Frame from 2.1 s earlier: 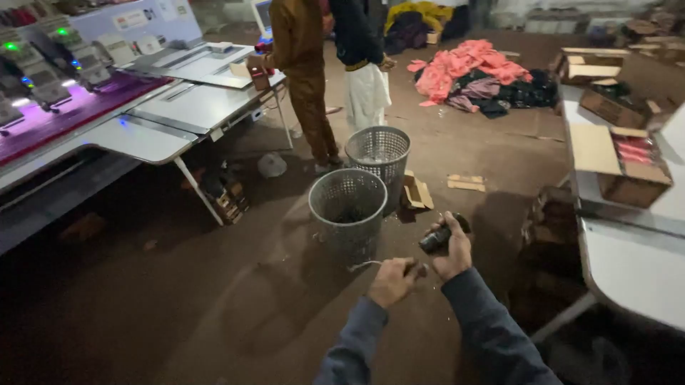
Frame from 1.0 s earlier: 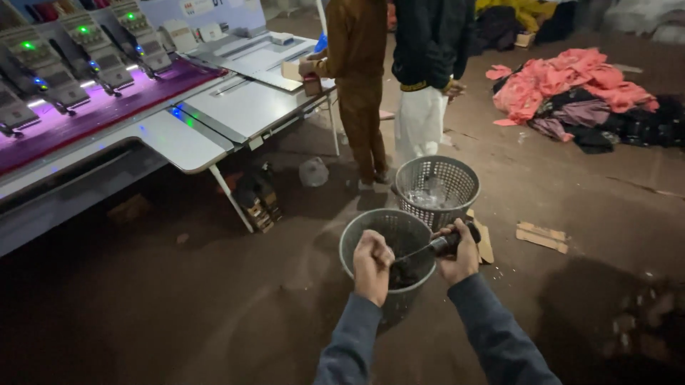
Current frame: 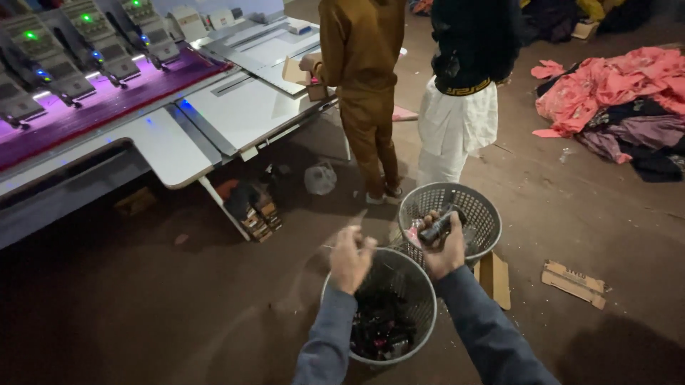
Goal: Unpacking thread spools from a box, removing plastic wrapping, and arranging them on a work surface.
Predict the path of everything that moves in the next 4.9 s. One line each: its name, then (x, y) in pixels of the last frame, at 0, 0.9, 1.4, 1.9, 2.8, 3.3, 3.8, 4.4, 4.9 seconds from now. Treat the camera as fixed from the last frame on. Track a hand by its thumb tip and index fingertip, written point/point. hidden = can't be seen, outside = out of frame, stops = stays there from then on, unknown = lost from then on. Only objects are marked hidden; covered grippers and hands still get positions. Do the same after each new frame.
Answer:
loose thread strand: (359, 237) (377, 241) (386, 242) (391, 256) (405, 250) (391, 243) (526, 328) outside outside
left hand: (372, 239)/(360, 229) (416, 245)/(418, 248) (377, 240)/(385, 234) (385, 255)/(398, 253) (398, 228)/(405, 244) (386, 224)/(381, 218) (530, 319)/(540, 321) outside outside
right hand: (451, 213)/(438, 217) (453, 208)/(445, 207) (405, 252)/(413, 228) (391, 259)/(389, 243) (398, 259)/(402, 238) (405, 265)/(395, 245) (534, 352)/(522, 337) outside outside

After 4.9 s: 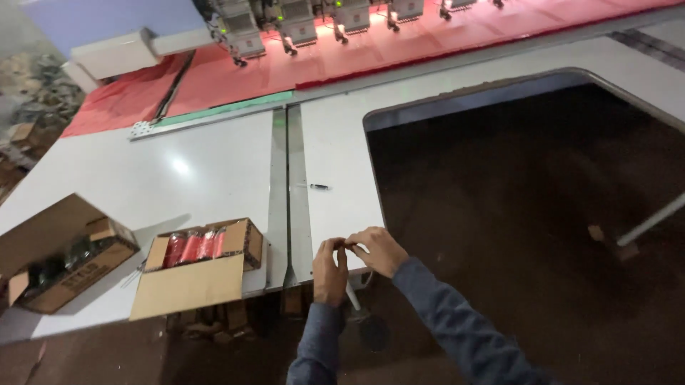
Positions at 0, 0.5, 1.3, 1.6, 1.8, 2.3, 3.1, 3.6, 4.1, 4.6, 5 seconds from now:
cardboard box of red spools: (201, 264) (201, 264) (201, 264) (182, 266) (187, 267) (139, 252) stops
red thread spool: hidden hidden hidden (243, 250) (259, 248) (244, 233) (257, 223) (257, 215) (240, 216) (253, 215) (291, 220)
clear plastic wrapper: hidden hidden hidden hidden hidden (245, 222) (257, 213) (259, 204) (242, 207) (254, 206) (294, 210)
left hand: (340, 248)/(345, 242) (285, 237)/(284, 228) (242, 247)/(239, 242) (252, 242)/(251, 237) (266, 250)/(251, 244) (251, 234)/(249, 238) (209, 234)/(218, 233) (233, 269)/(231, 265) (239, 209)/(252, 211) (249, 209)/(265, 209) (286, 210)/(306, 210)
right hand: (351, 247)/(346, 245) (315, 236)/(311, 235) (241, 244)/(251, 233) (228, 246)/(250, 226) (266, 244)/(278, 225) (247, 229)/(249, 221) (240, 226)/(271, 217) (248, 216)/(267, 210) (248, 230)/(247, 206) (256, 215)/(266, 202) (289, 213)/(302, 206)

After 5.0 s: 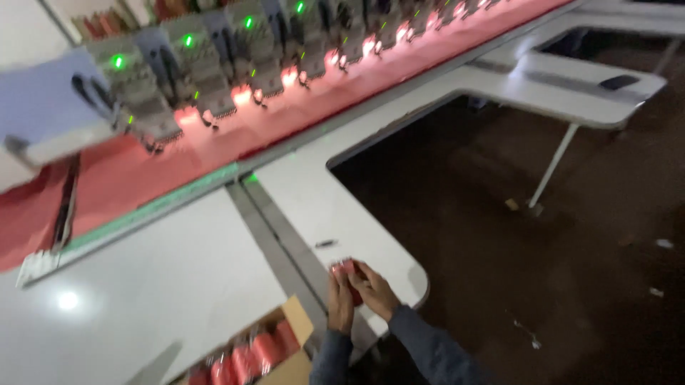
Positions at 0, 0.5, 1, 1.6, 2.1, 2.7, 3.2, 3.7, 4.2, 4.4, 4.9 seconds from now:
red thread spool: (348, 278) (440, 248) (506, 222) (493, 188) (461, 195) (387, 234) (326, 276) (325, 279) (345, 285) stops
clear plastic wrapper: (342, 267) (433, 237) (499, 211) (485, 181) (447, 189) (368, 224) (301, 273) (298, 279) (248, 337) (246, 345) (251, 341)
left hand: (336, 270)/(347, 264) (426, 240)/(444, 244) (487, 216)/(491, 224) (471, 185)/(478, 196) (441, 198)/(442, 203) (360, 231)/(365, 232) (296, 274)/(310, 277) (284, 282)/(303, 290) (250, 320)/(229, 327) (254, 342)/(245, 345) (256, 347)/(258, 350)
right hand: (348, 270)/(345, 261) (438, 249)/(434, 244) (507, 213)/(502, 219) (494, 174)/(488, 182) (461, 188)/(453, 193) (371, 226)/(368, 231) (312, 265)/(312, 272) (310, 272)/(312, 277) (333, 297)/(338, 273) (344, 292)/(342, 264) (339, 289)/(331, 279)

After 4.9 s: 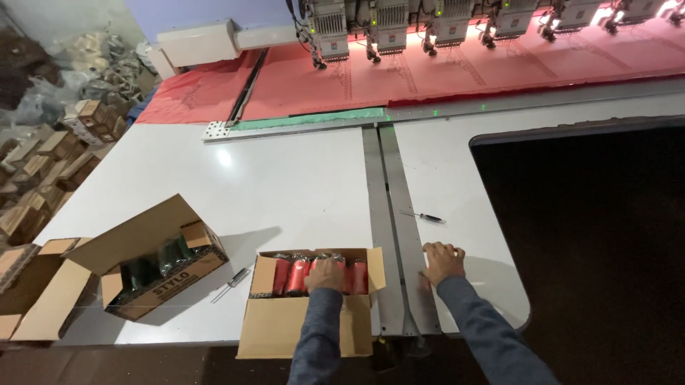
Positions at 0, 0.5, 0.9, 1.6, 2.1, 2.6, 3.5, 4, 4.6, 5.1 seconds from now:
red thread spool: hidden hidden hidden hidden hidden hidden (340, 276) (340, 276) (353, 272) (379, 256)
clear plastic wrapper: (332, 262) (328, 265) (252, 290) (145, 352) (112, 347) (74, 339) (130, 287) hidden hidden hidden
clear plastic wrapper: hidden hidden hidden hidden hidden hidden hidden hidden (354, 259) (378, 239)
left hand: (334, 269)/(333, 272) (322, 247)/(319, 251) (237, 275)/(249, 273) (111, 332)/(116, 326) (90, 325)/(92, 325) (57, 307)/(76, 300) (172, 278)/(153, 259) (314, 274)/(315, 266) (352, 261)/(345, 264) (368, 251)/(371, 249)
right hand: (427, 265)/(423, 252) (335, 282)/(332, 257) (250, 301)/(245, 273) (149, 308)/(133, 303) (107, 322)/(100, 299) (66, 313)/(66, 317) (177, 326)/(182, 319) (345, 284)/(343, 272) (363, 264)/(364, 266) (369, 250)/(389, 244)

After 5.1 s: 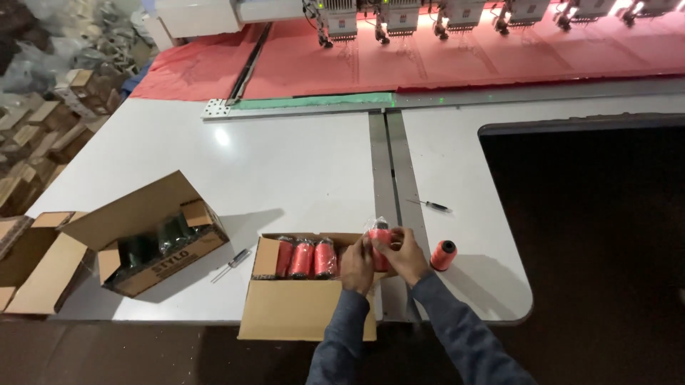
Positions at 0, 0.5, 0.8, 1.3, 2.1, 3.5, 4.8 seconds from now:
red thread spool: (379, 246) (372, 261) (372, 263) (395, 256) (428, 272) (423, 269) (423, 269)
red thread spool: (325, 258) (325, 258) (325, 258) (325, 258) hidden (375, 233) (371, 248)
clear plastic wrapper: (378, 229) (367, 241) (356, 243) (358, 267) (336, 244) hidden hidden
clear plastic wrapper: hidden hidden hidden hidden hidden (376, 219) (372, 234)
left hand: (368, 240)/(370, 238) (360, 239)/(368, 253) (353, 242)/(360, 252) (349, 242)/(358, 247) (347, 248)/(333, 230) (376, 231)/(364, 221) (360, 241)/(361, 233)
right hand: (369, 240)/(389, 234) (372, 246)/(369, 246) (359, 257)/(376, 242) (395, 240)/(395, 243) (415, 275)/(434, 256) (380, 215)/(381, 211) (368, 235)/(378, 233)

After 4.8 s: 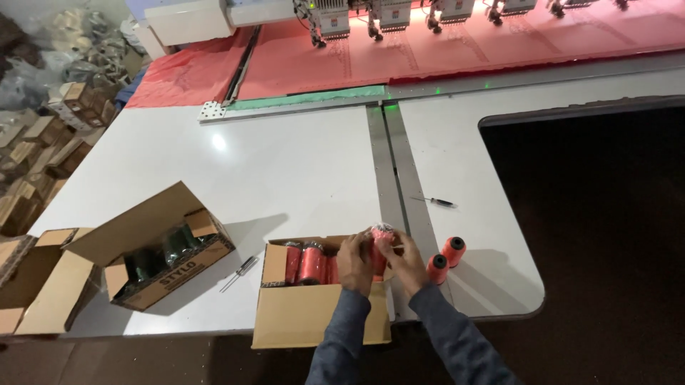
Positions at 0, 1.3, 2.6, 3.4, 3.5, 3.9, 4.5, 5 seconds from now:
red thread spool: (381, 248) (383, 252) (432, 252) (457, 266) stops
red thread spool: (311, 264) (311, 264) (311, 264) (310, 258) (310, 259) (359, 245) (390, 233) (391, 243)
clear plastic wrapper: (381, 233) (372, 236) (363, 262) (296, 290) (292, 292) (325, 294) (388, 297) (388, 297)
left hand: (370, 241)/(370, 232) (363, 229)/(372, 235) (342, 218)/(339, 230) (329, 257)/(310, 251) (325, 258)/(305, 250) (350, 240)/(348, 239) (390, 232)/(379, 222) (379, 236)/(379, 227)
right hand: (378, 235)/(387, 231) (380, 254)/(390, 231) (432, 243)/(434, 230) (454, 267)/(473, 245) (457, 262)/(476, 241) (405, 248)/(401, 231) (386, 247)/(398, 213) (389, 234)/(398, 225)

